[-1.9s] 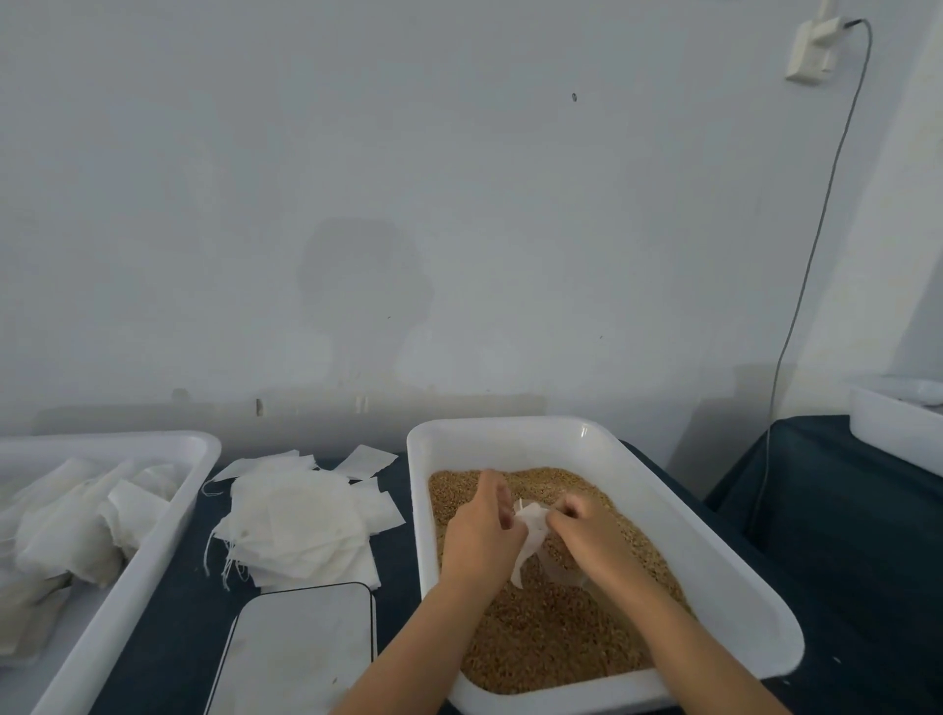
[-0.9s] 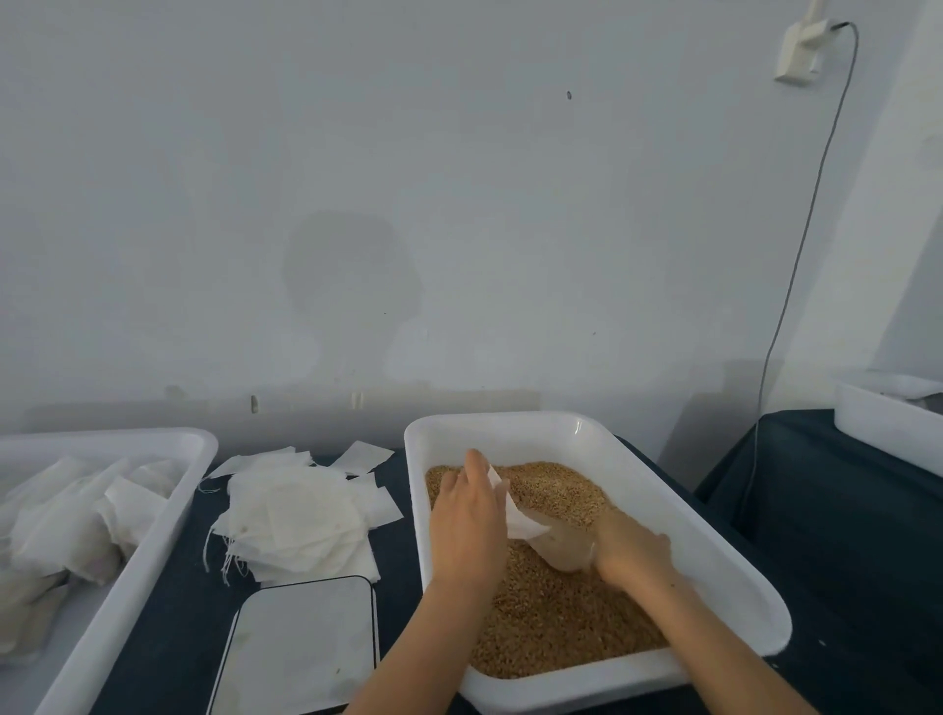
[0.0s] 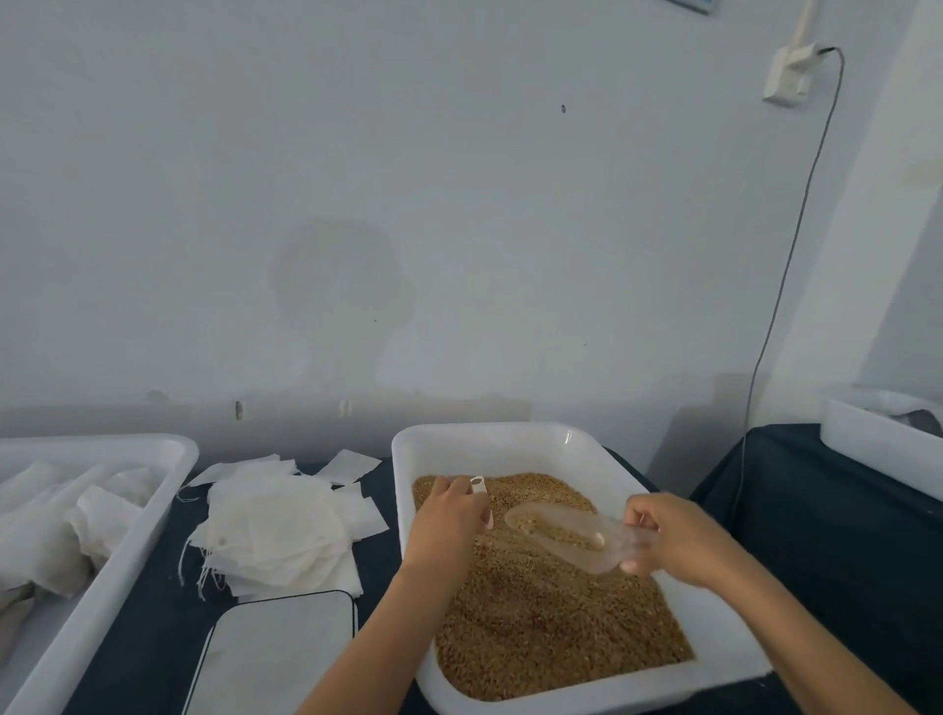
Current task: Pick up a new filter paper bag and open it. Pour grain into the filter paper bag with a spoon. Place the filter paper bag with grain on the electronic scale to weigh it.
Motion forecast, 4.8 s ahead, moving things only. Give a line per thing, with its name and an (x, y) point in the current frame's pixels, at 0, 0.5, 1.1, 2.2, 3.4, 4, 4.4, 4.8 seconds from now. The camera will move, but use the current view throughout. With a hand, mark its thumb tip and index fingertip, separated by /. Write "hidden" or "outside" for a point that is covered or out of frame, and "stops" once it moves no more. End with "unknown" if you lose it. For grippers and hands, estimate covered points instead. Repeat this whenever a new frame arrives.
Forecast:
clear plastic scoop: (597, 543) (600, 497) (563, 468) (551, 579) stops
white filter paper bag: (483, 504) (510, 513) (498, 551) (453, 498) (288, 635) (288, 635) (288, 635) (289, 657)
left hand: (474, 515)/(490, 506) (526, 531)/(513, 519) (524, 526)/(506, 520) (427, 436)/(432, 454) (217, 586)/(206, 564) (187, 606)/(192, 595) (228, 599)/(244, 583) (285, 607)/(283, 599)
right hand: (618, 566)/(622, 546) (626, 502)/(625, 482) (615, 428)/(581, 441) (469, 484)/(459, 478) (338, 575)/(334, 565) (362, 581)/(356, 570) (328, 576)/(330, 558) (301, 605)/(299, 584)

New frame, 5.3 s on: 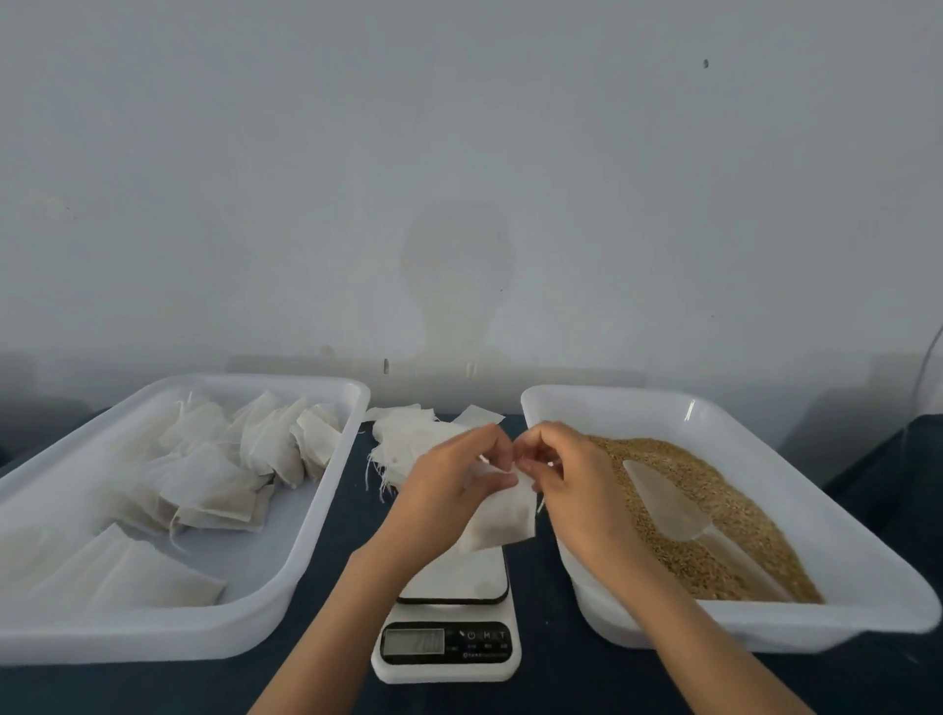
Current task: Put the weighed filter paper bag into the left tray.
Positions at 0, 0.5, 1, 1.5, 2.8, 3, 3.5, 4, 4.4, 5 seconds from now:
clear plastic scoop: (688, 522) (688, 522) (686, 520) (684, 520) (706, 456) (715, 483) (684, 516) stops
white filter paper bag: (501, 509) (631, 500) (624, 510) (603, 496) (613, 500) (611, 492) (593, 442) (473, 485) (442, 528) (444, 526)
left hand: (513, 473)/(508, 473) (631, 475)/(619, 468) (630, 476)/(623, 477) (604, 462)/(616, 439) (632, 472)/(624, 468) (617, 463)/(611, 464) (587, 405)/(586, 416) (470, 444)/(467, 440) (427, 481)/(419, 477) (383, 493)/(384, 483)
right hand: (519, 460)/(509, 464) (644, 447)/(641, 455) (712, 521)/(707, 530) (716, 507)/(716, 516) (732, 455)/(737, 443) (736, 496)/(754, 492) (710, 528)/(703, 523) (479, 464)/(489, 437) (456, 490)/(452, 492) (498, 480)/(491, 462)

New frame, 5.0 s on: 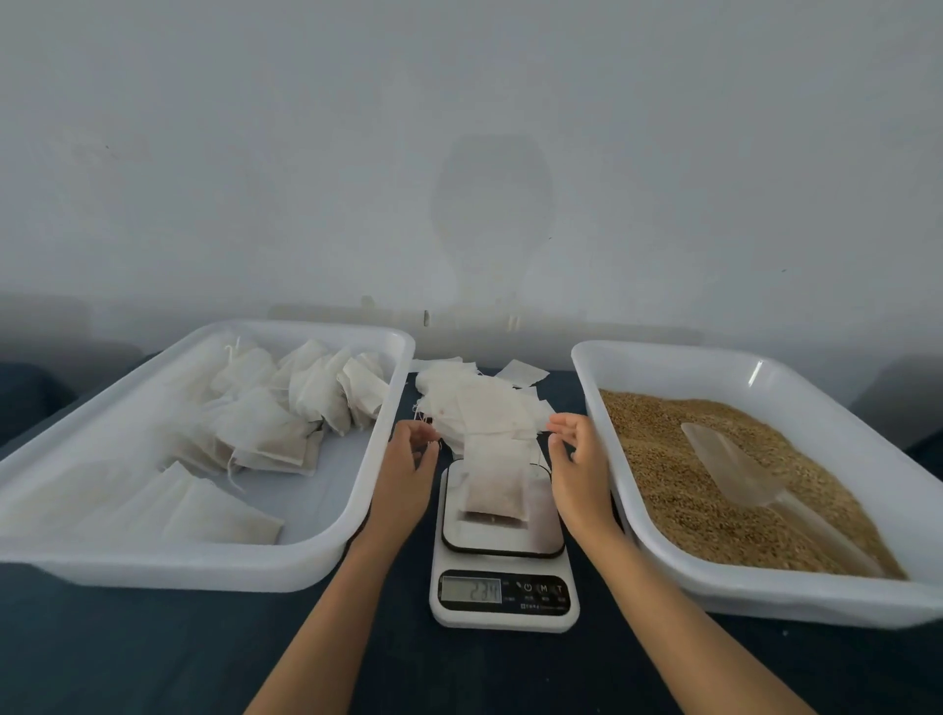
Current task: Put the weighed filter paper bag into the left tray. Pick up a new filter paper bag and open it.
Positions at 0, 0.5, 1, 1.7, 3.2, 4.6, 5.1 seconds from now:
white filter paper bag: (495, 479) (495, 479) (499, 491) (345, 415) (260, 515) stops
white filter paper bag: hidden hidden hidden hidden hidden (573, 410) (682, 388)
left hand: (434, 443)/(436, 434) (440, 438)/(444, 430) (492, 461)/(481, 442) (321, 382)/(307, 389) (542, 392)/(547, 388) (567, 414)/(572, 424) (657, 356)/(663, 369)
right hand: (553, 436)/(547, 417) (539, 433)/(536, 421) (512, 461)/(513, 448) (337, 365)/(332, 353) (582, 379)/(568, 379) (591, 381)/(565, 381) (698, 388)/(680, 392)

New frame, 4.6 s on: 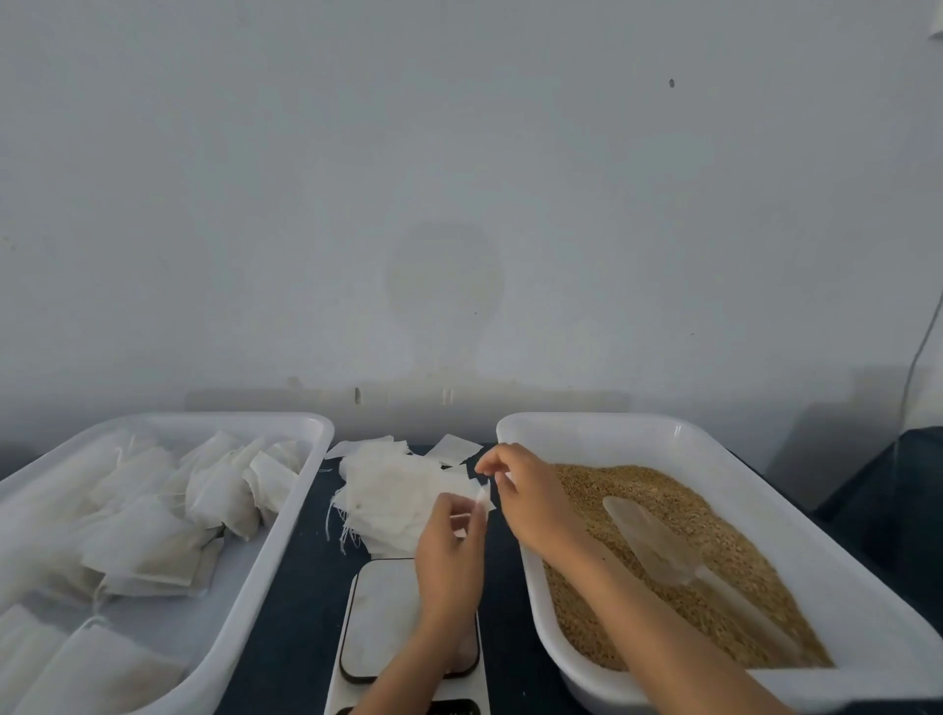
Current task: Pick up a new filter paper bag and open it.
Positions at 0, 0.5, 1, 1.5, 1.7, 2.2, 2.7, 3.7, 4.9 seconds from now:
clear plastic scoop: (675, 563) (675, 563) (675, 563) (675, 563) (675, 563) (675, 563) (675, 563) (675, 563) (706, 552)
white filter paper bag: (483, 498) (581, 471) (641, 516) (633, 527) (631, 533) (611, 550) (611, 550) (639, 535) (573, 467)
left hand: (477, 503)/(482, 514) (555, 439)/(559, 454) (641, 529)/(634, 517) (645, 511)/(654, 538) (640, 501)/(647, 536) (625, 498)/(633, 530) (619, 500)/(623, 533) (665, 543)/(649, 534) (567, 496)/(588, 461)
right hand: (500, 465)/(475, 466) (595, 471)/(582, 473) (630, 509)/(625, 512) (625, 512)/(617, 525) (627, 511)/(618, 521) (621, 493)/(594, 519) (615, 517)/(594, 521) (643, 503)/(641, 523) (745, 523)/(742, 534)

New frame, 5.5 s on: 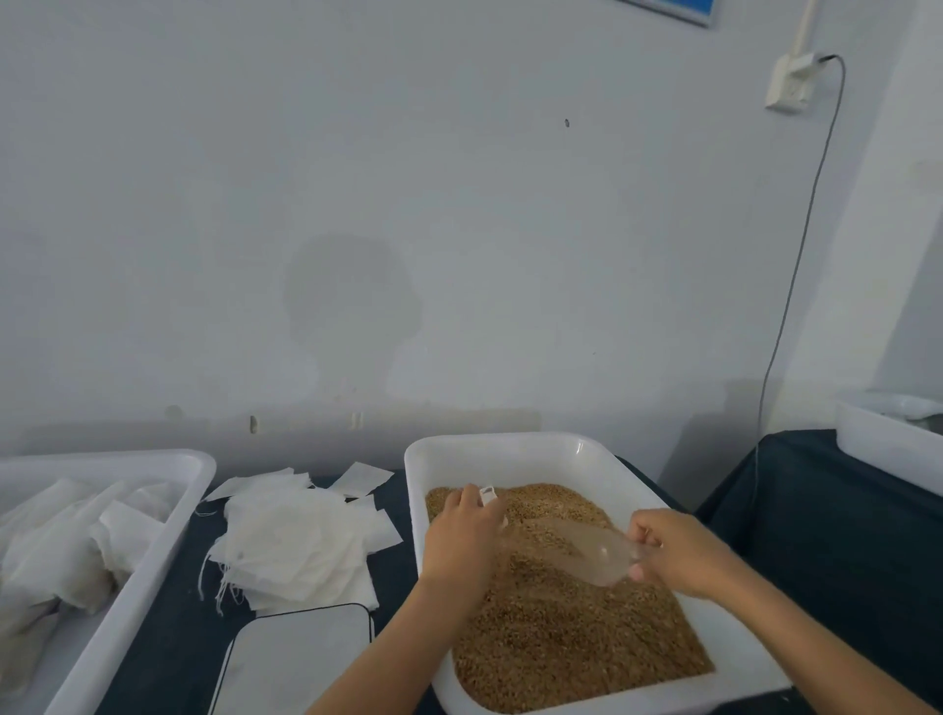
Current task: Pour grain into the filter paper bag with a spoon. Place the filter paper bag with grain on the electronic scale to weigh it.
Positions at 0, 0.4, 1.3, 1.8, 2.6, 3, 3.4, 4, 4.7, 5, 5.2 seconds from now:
clear plastic scoop: (604, 556) (617, 538) (587, 485) (590, 559) (565, 569) stops
white filter paper bag: (489, 498) (524, 532) (521, 549) (495, 549) (394, 527) (300, 608) (302, 628) (305, 634) (304, 634) (296, 637) (289, 640)
left hand: (473, 529)/(497, 498) (529, 545)/(521, 529) (537, 544)/(522, 530) (490, 498)/(485, 509) (373, 483)/(360, 467) (283, 598)/(253, 631) (291, 616)/(259, 626) (216, 612)/(206, 607) (272, 596)/(261, 581) (303, 598)/(276, 569) (288, 591)/(287, 571)
right hand: (623, 566)/(634, 559) (641, 550)/(644, 532) (632, 445)/(608, 462) (615, 564)/(609, 546) (395, 519)/(394, 513) (306, 594)/(320, 617) (310, 609)/(325, 615) (371, 578)/(363, 566) (335, 582)/(340, 566) (318, 597)/(329, 568) (317, 593)/(315, 569)

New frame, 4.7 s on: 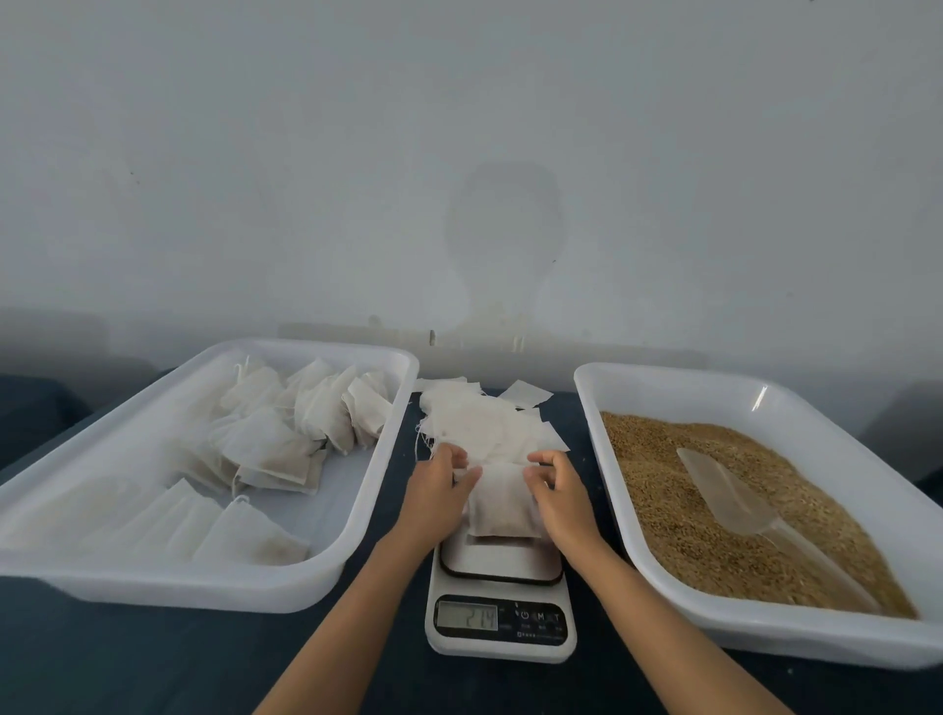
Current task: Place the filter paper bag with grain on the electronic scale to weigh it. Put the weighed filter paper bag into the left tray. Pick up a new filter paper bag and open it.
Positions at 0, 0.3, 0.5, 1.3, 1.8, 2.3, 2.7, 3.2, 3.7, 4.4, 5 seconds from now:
white filter paper bag: (504, 500) (501, 498) (504, 497) (333, 439) (256, 529) (224, 542) (263, 540) (263, 540) (263, 540) hidden hidden
white filter paper bag: hidden hidden hidden hidden hidden hidden hidden (453, 435) (577, 352) (721, 483) (712, 481)
left hand: (477, 466)/(465, 455) (502, 473)/(478, 448) (493, 464)/(493, 448) (336, 403)/(325, 415) (268, 508)/(276, 506) (244, 483)/(254, 472) (332, 430)/(339, 426) (335, 445)/(343, 439) (497, 368)/(498, 355) (701, 442)/(697, 455) (720, 453)/(719, 468)
right hand: (525, 467)/(527, 456) (512, 475)/(521, 454) (514, 471)/(514, 452) (350, 398)/(344, 394) (285, 487)/(289, 451) (298, 555)/(317, 546) (439, 408)/(420, 398) (458, 414)/(463, 424) (584, 330)/(604, 351) (712, 435)/(726, 455) (710, 436)/(691, 463)

